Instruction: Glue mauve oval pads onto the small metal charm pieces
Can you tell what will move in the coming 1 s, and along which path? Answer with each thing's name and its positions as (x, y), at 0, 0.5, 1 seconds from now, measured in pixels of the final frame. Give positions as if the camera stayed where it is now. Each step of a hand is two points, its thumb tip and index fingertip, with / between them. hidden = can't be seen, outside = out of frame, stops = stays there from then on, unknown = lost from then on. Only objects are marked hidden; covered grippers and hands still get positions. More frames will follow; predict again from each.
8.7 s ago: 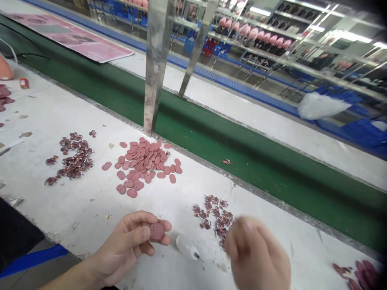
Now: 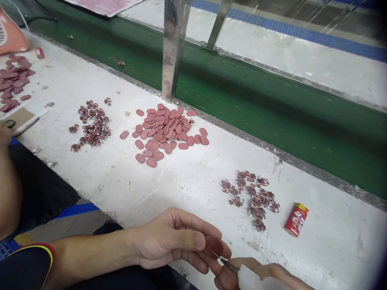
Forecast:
mauve oval pad: (213, 246) (211, 247) (206, 242)
left hand: (205, 239)/(218, 236) (203, 239)/(217, 237) (198, 233)/(212, 229)

